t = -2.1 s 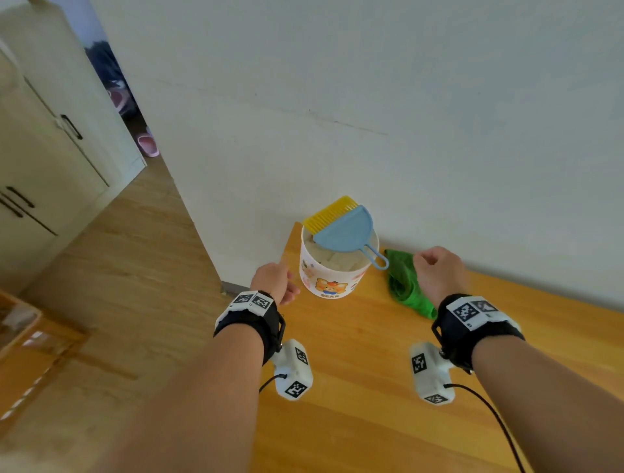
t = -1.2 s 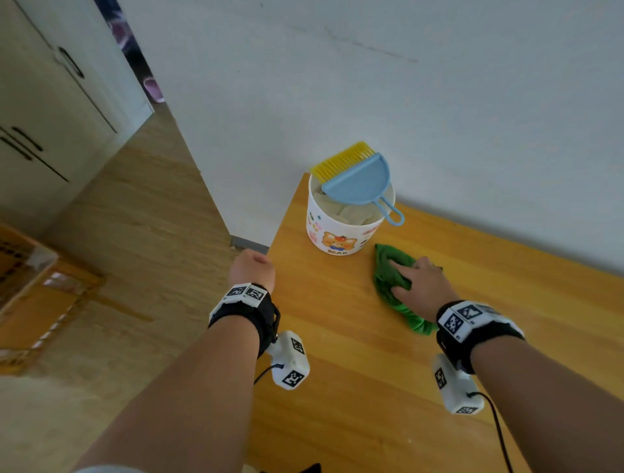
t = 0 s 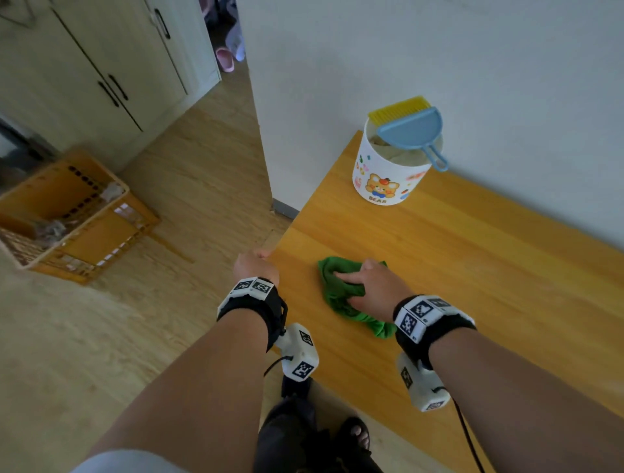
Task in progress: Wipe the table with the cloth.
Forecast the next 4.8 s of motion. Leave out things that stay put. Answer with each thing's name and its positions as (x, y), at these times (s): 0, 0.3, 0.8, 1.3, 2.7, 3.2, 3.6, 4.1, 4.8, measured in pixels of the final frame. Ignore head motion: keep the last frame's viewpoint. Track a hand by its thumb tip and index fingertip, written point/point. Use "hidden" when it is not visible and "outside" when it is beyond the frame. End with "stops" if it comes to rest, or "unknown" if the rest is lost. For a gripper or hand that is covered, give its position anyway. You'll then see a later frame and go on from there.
green cloth: (351, 293) (410, 283) (322, 257) (335, 339) (314, 356) (431, 354) (468, 281) (423, 256) (464, 315)
left hand: (257, 265)/(269, 248) (250, 273)/(263, 254) (236, 282)/(245, 275) (227, 316)/(232, 296) (232, 331)/(222, 318) (339, 308)/(347, 308) (371, 259)/(369, 245) (365, 244)/(365, 247) (395, 273)/(402, 276)
right hand: (345, 295)/(331, 269) (404, 277)/(400, 252) (319, 254)/(306, 234) (337, 346)/(311, 324) (332, 357)/(289, 350) (446, 361)/(412, 334) (476, 285)/(461, 257) (435, 263)/(412, 238) (480, 330)/(455, 294)

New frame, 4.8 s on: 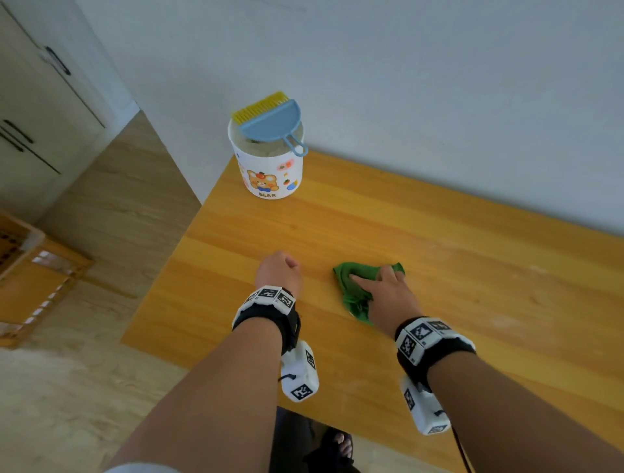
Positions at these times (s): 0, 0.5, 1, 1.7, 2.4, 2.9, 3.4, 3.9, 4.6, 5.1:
green cloth: (362, 288) (354, 192) (428, 219) (378, 229) (413, 212) (401, 268) (401, 332) (399, 391) (315, 382) (220, 347)
left hand: (290, 261)/(297, 264) (310, 209)/(312, 213) (343, 211)/(345, 215) (342, 214)/(342, 217) (357, 204)/(359, 206) (376, 253)/(386, 242) (372, 313)/(380, 308) (365, 353)/(375, 358) (284, 344)/(294, 349) (181, 326)/(195, 326)
right hand: (374, 298)/(350, 270) (363, 199)/(348, 176) (434, 223)/(425, 198) (390, 235)/(370, 212) (424, 219)/(405, 196) (409, 274)/(386, 252) (407, 338)/(385, 310) (396, 390)/(382, 352) (309, 380)/(304, 343) (215, 350)/(207, 317)

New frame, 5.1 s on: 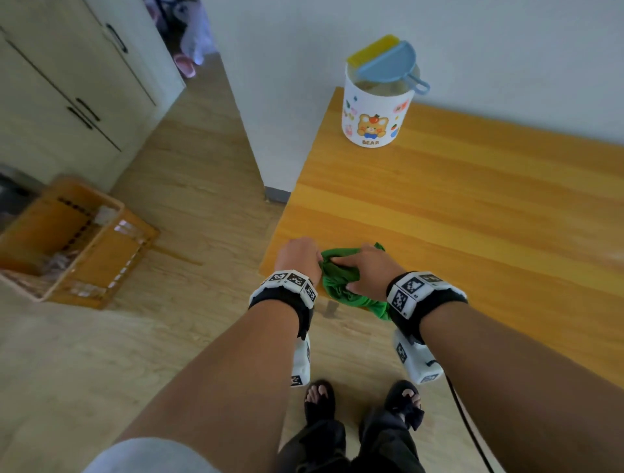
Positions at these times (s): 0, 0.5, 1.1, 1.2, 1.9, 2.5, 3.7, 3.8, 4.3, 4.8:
green cloth: (347, 278) (355, 289) (523, 342) (548, 347) (585, 288) (571, 180) (588, 169) (590, 176) (592, 233) (608, 305)
left hand: (311, 259)/(320, 261) (323, 277)/(323, 284) (484, 321)/(478, 329) (506, 328)/(501, 334) (545, 284)/(563, 284) (538, 174)/(544, 175) (561, 153)/(567, 152) (559, 162)/(566, 159) (557, 218)/(569, 217) (567, 287)/(581, 292)
right hand: (344, 280)/(330, 253) (361, 293)/(336, 274) (533, 347)/(497, 321) (560, 353)/(519, 326) (596, 291)/(552, 276) (579, 182)/(544, 171) (594, 172)/(570, 155) (593, 179)/(568, 162) (594, 233)/(563, 214) (607, 307)/(572, 283)

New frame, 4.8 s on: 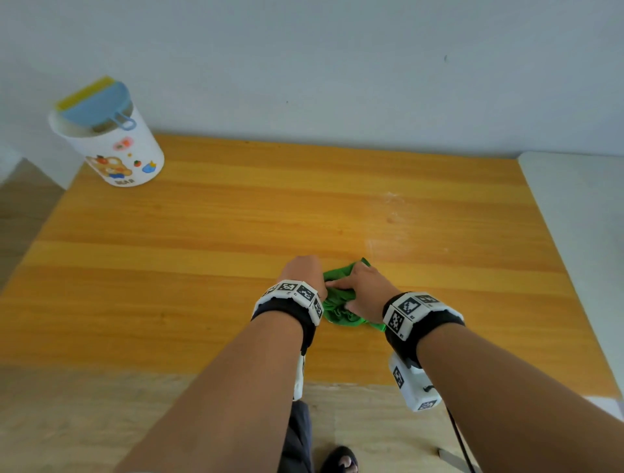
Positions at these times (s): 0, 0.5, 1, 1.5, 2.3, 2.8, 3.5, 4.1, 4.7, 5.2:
green cloth: (346, 295) (356, 342) (380, 368) (389, 341) (386, 251) (388, 212) (388, 168) (400, 159) (413, 174) (419, 200)
left hand: (316, 286)/(313, 289) (323, 326)/(320, 332) (345, 369)/(340, 361) (356, 328)/(354, 328) (359, 246)/(357, 240) (362, 208)/(362, 199) (363, 161)/(364, 158) (373, 149)/(375, 152) (384, 164)/(389, 160) (391, 190)/(394, 185)
right hand: (346, 296)/(321, 280) (352, 345)/(328, 324) (378, 376)/(351, 350) (388, 343)/(361, 324) (390, 252)/(364, 240) (389, 215)/(366, 204) (389, 170)/(369, 161) (401, 155)/(387, 143) (415, 175)/(396, 164) (417, 204)/(400, 189)

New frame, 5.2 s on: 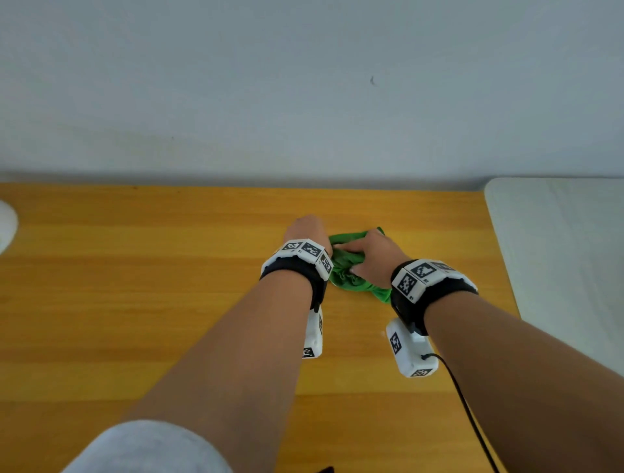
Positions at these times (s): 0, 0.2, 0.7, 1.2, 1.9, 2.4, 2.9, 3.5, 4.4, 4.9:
green cloth: (354, 262) (356, 279) (362, 337) (361, 391) (359, 451) outside outside (419, 395) (391, 221) (396, 196)
left hand: (319, 248)/(318, 250) (319, 263)/(318, 265) (323, 311)/(320, 319) (318, 363)/(315, 374) (311, 424)/(312, 447) outside outside (373, 373)/(380, 389) (358, 208)/(363, 214) (367, 182)/(369, 187)
right hand: (353, 265)/(333, 242) (353, 280)/(335, 256) (358, 334)/(341, 305) (357, 389)/(339, 353) (353, 449)/(331, 409) outside outside (409, 392)/(380, 367) (396, 221)/(369, 205) (403, 196)/(377, 180)

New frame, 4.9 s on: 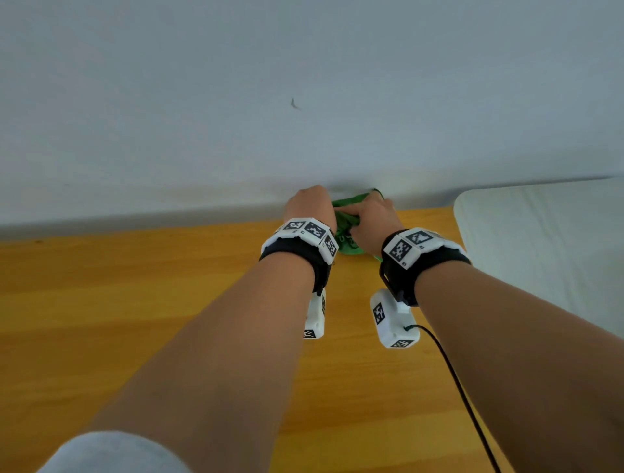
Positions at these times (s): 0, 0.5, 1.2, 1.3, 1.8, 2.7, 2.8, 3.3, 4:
green cloth: (353, 224) (388, 258) (428, 408) (436, 438) outside outside (499, 451) (451, 304) (403, 232)
left hand: (318, 210)/(321, 217) (357, 248)/(349, 241) (389, 381)/(390, 401) (396, 409)/(398, 432) outside (464, 457)/outside (457, 426)/(461, 446) (414, 287)/(417, 292) (360, 224)/(362, 228)
right hand: (361, 224)/(332, 206) (390, 260)/(365, 236) (430, 408)/(399, 368) (436, 439)/(406, 396) outside outside/(468, 444) (500, 448)/(458, 414) (459, 304)/(423, 282) (408, 238)/(395, 212)

